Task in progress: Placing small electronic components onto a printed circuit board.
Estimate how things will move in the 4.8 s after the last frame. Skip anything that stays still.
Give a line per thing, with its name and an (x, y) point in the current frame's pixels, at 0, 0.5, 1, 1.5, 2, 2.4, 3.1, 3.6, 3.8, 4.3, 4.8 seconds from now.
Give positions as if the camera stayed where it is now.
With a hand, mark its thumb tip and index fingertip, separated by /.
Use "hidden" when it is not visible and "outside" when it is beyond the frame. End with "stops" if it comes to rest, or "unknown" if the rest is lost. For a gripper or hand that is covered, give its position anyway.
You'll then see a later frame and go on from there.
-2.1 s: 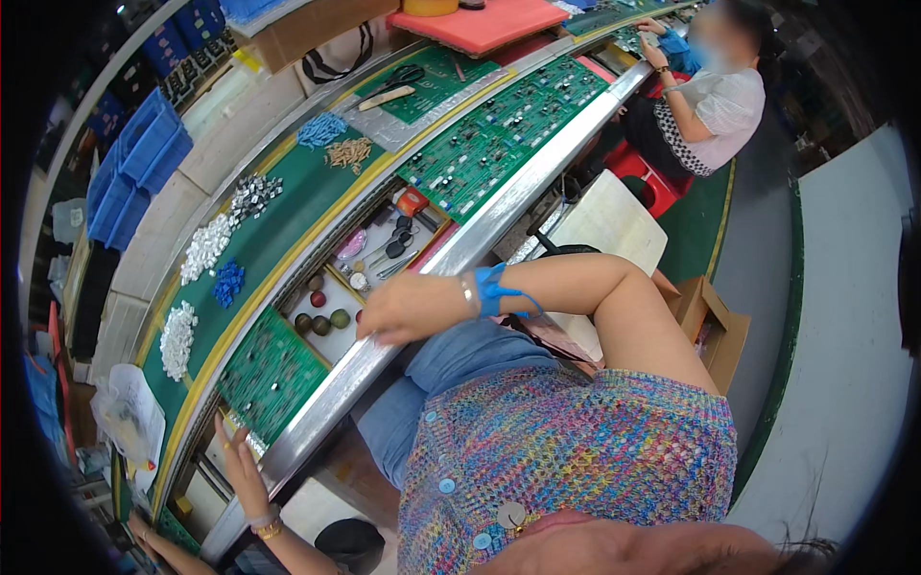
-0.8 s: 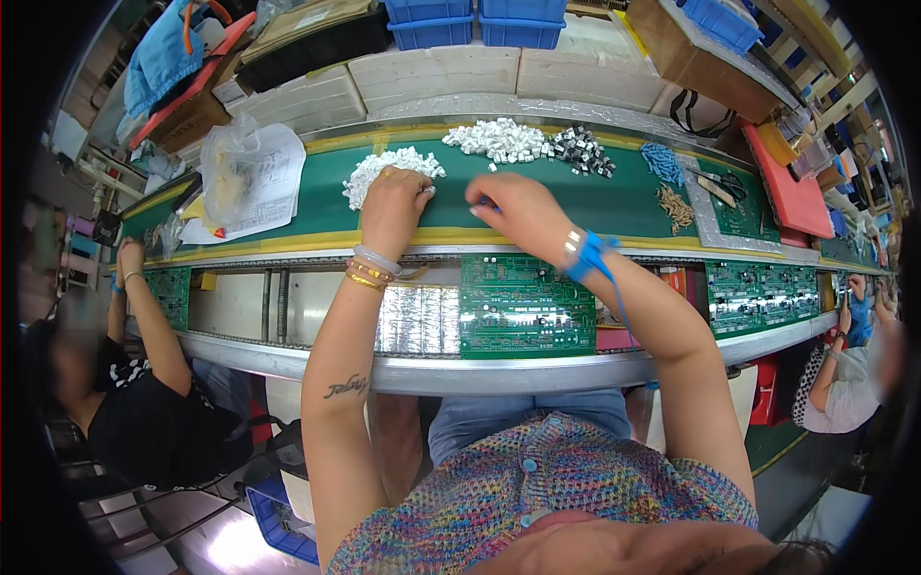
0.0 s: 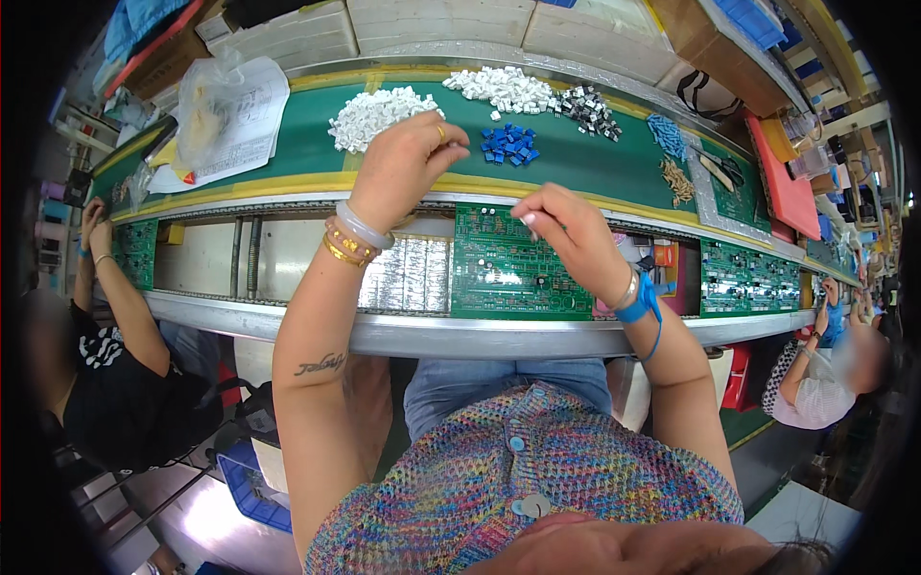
small white connector: (515, 214) (548, 198) (549, 192) (544, 193) (532, 230) (507, 253) hidden hidden hidden hidden hidden
small white connector: hidden hidden hidden hidden hidden (404, 129) (464, 206) (467, 236) (468, 241) (472, 247) hidden
left hand: (456, 154)/(461, 141) (443, 235)/(450, 219) (436, 237)/(447, 224) (439, 235)/(448, 220) (396, 143)/(394, 134) (404, 136)/(403, 129) (457, 208)/(463, 198) (461, 241)/(464, 231) (460, 245)/(464, 235) (464, 251)/(470, 245) (467, 256)/(472, 247)
right hand: (530, 216)/(520, 211) (559, 202)/(550, 192) (560, 197)/(554, 184) (554, 202)/(546, 185) (540, 240)/(539, 227) (517, 259)/(519, 251) (524, 260)/(519, 254) (522, 262)/(520, 257) (523, 261)/(521, 256) (525, 255)/(524, 253) (522, 251)/(525, 250)

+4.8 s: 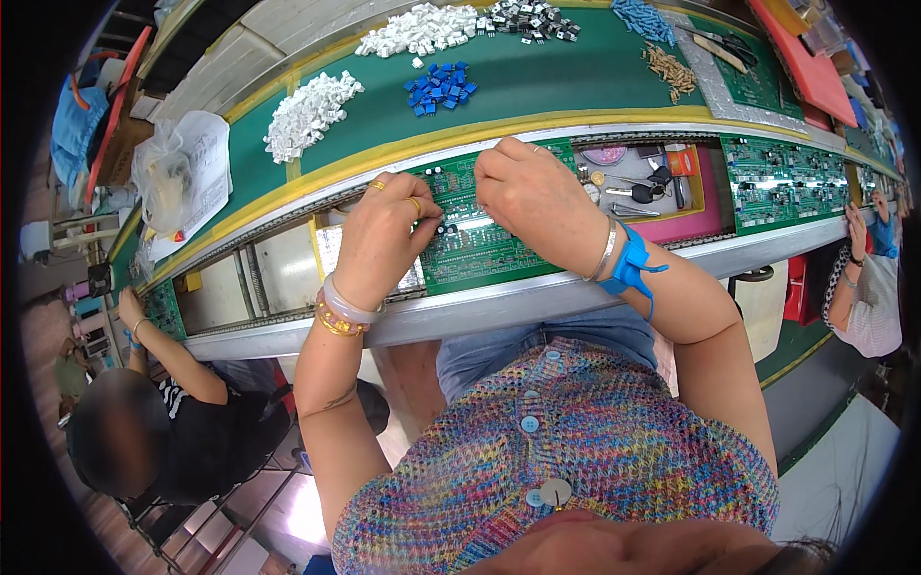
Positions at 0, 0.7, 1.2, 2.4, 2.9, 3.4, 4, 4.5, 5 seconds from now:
small white connector: hidden hidden hidden hidden hidden hidden hidden (397, 224) (416, 241)
small white connector: hidden hidden hidden hidden hidden hidden (494, 143) (518, 132) (517, 138)
left hand: (436, 225)/(437, 215) (437, 224)/(434, 218) (435, 226)/(433, 216) (395, 189)/(396, 178) (334, 127)/(326, 123) (301, 125)/(297, 114) (302, 132)/(300, 121) (396, 236)/(391, 220) (416, 248)/(411, 237)
right hand: (493, 205)/(495, 202) (481, 212)/(481, 207) (481, 196)/(481, 184) (489, 194)/(487, 179) (400, 140)/(394, 123) (361, 122)/(364, 114) (492, 158)/(486, 138) (520, 140)/(517, 128) (529, 150)/(527, 137)

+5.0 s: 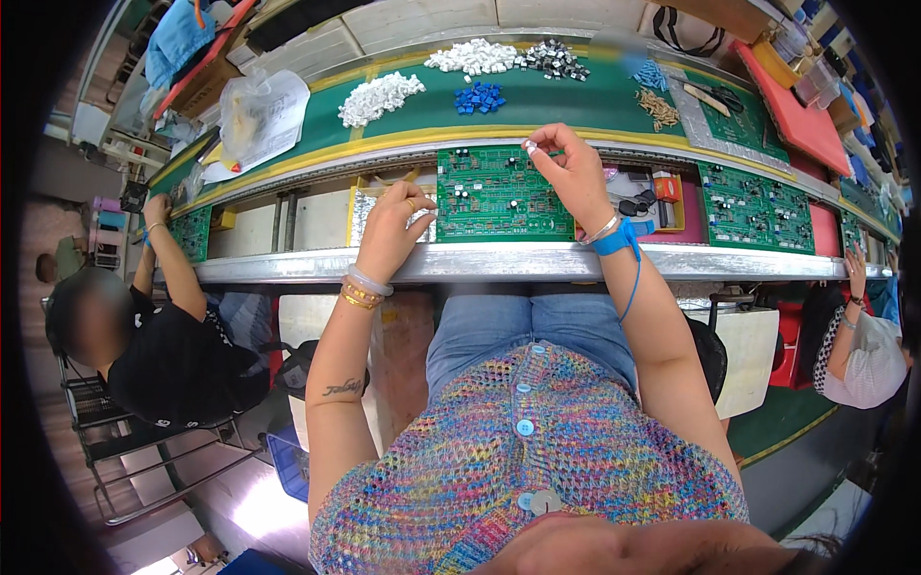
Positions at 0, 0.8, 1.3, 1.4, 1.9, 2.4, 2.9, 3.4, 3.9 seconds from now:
small white connector: (527, 144) (519, 162) (506, 193) (495, 219) hidden hidden hidden hidden hidden
small white connector: hidden (374, 121) (363, 128) (368, 150) (402, 272) (437, 246) (457, 234) hidden hidden
left hand: (433, 219)/(432, 209) (376, 125)/(368, 120) (371, 128)/(371, 125) (373, 156)/(374, 149) (394, 274)/(399, 265) (429, 253)/(430, 244) (454, 239)/(454, 232) (421, 134)/(420, 115) (474, 95)/(464, 92)
right hand: (534, 153)/(534, 145) (527, 168)/(526, 158) (515, 195)/(515, 184) (506, 223)/(505, 215) (488, 235)/(487, 230) (489, 245)/(487, 236) (511, 273)/(506, 265) (532, 141)/(531, 132) (485, 87)/(481, 82)

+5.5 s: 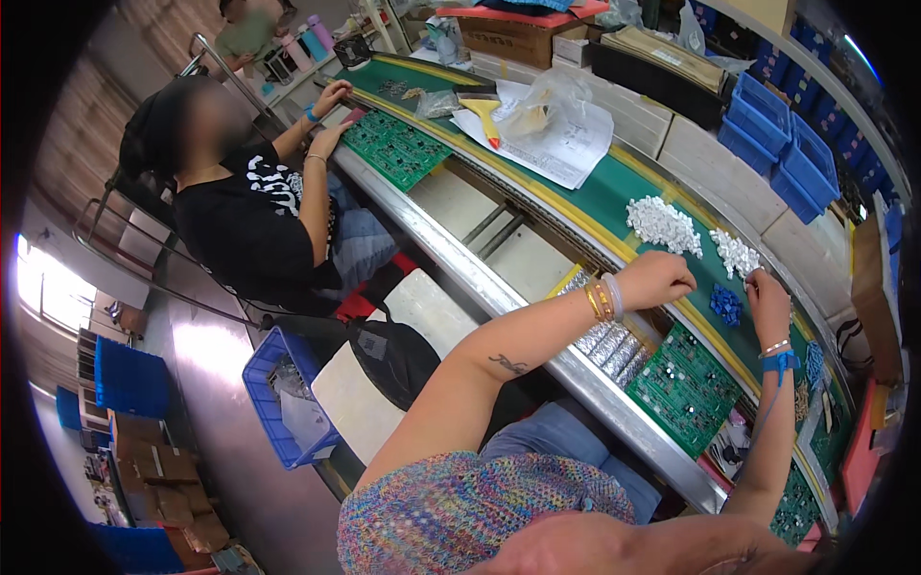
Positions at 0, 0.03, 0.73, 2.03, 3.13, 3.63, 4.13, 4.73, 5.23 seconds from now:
small white connector: hidden hidden hidden (657, 312) (652, 350) (655, 340) (655, 344) hidden hidden
small white connector: hidden hidden hidden (714, 373) (696, 387) (686, 384) (683, 384) hidden hidden
left hand: (688, 294)/(689, 290) (688, 294)/(690, 291) (689, 291)/(693, 287) (653, 314)/(656, 306) (645, 354)/(660, 347) (648, 343)/(660, 336) (647, 348)/(657, 343) (691, 291)/(699, 289) (724, 274)/(725, 268)
right hand: (753, 287)/(754, 284) (753, 290)/(754, 287) (756, 318)/(758, 310) (716, 386)/(716, 375) (698, 396)/(704, 389) (689, 394)/(691, 389) (688, 396)/(689, 392) (744, 324)/(746, 312) (739, 286)/(741, 282)

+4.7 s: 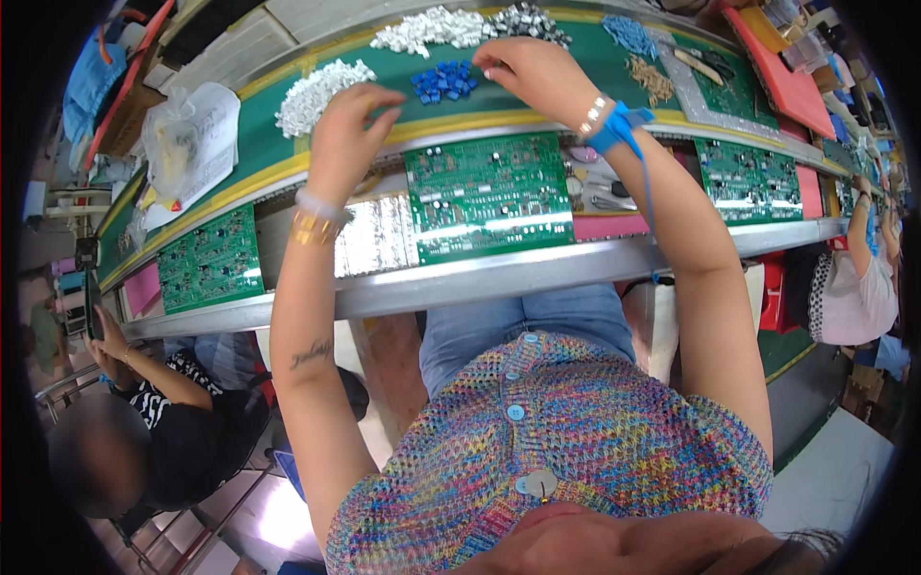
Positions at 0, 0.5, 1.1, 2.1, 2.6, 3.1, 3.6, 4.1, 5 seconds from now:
small white connector: hidden (430, 49) (413, 247) (438, 243) hidden hidden hidden hidden hidden
small white connector: hidden (450, 43) (502, 223) (515, 263) hidden hidden hidden hidden hidden
left hand: (398, 114)/(405, 103) (431, 59)/(428, 53) (408, 254)/(409, 241) (435, 255)/(435, 246) (397, 248)/(402, 236) (402, 241)/(408, 226) (414, 226)/(417, 211) (447, 163)/(449, 149) (440, 39)/(434, 35)
right hand: (493, 77)/(484, 65) (459, 51)/(460, 46) (514, 232)/(513, 219) (527, 271)/(521, 263) (530, 272)/(523, 263) (698, 261)/(681, 265) (824, 418)/(812, 422) (727, 89)/(710, 64) (619, 70)/(623, 66)

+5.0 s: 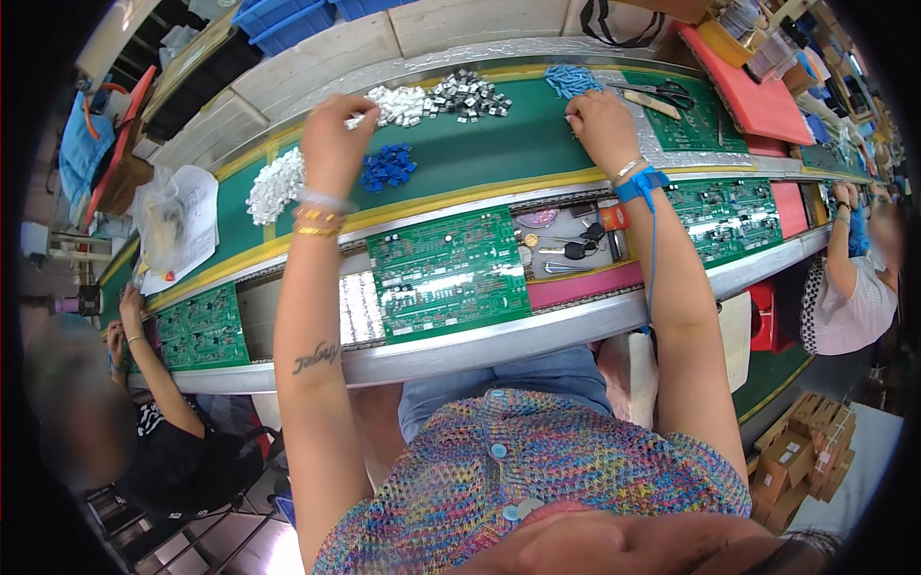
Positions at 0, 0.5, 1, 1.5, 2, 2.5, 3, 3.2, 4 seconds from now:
small blue block component: hidden hidden (372, 175) (338, 222) (349, 243) (360, 249) (388, 312) stops
left hand: (381, 117)/(375, 113) (383, 186)/(365, 176) (369, 179)/(366, 175) (339, 228)/(342, 212) (348, 251)/(352, 234) (356, 256)/(351, 247) (385, 319)/(382, 310) stops
right hand: (566, 118)/(571, 114) (421, 169)/(416, 152) (444, 171)/(432, 162) (389, 256)/(387, 249) (393, 263)/(395, 258) (394, 253)/(394, 244) (490, 197)/(488, 192) stops

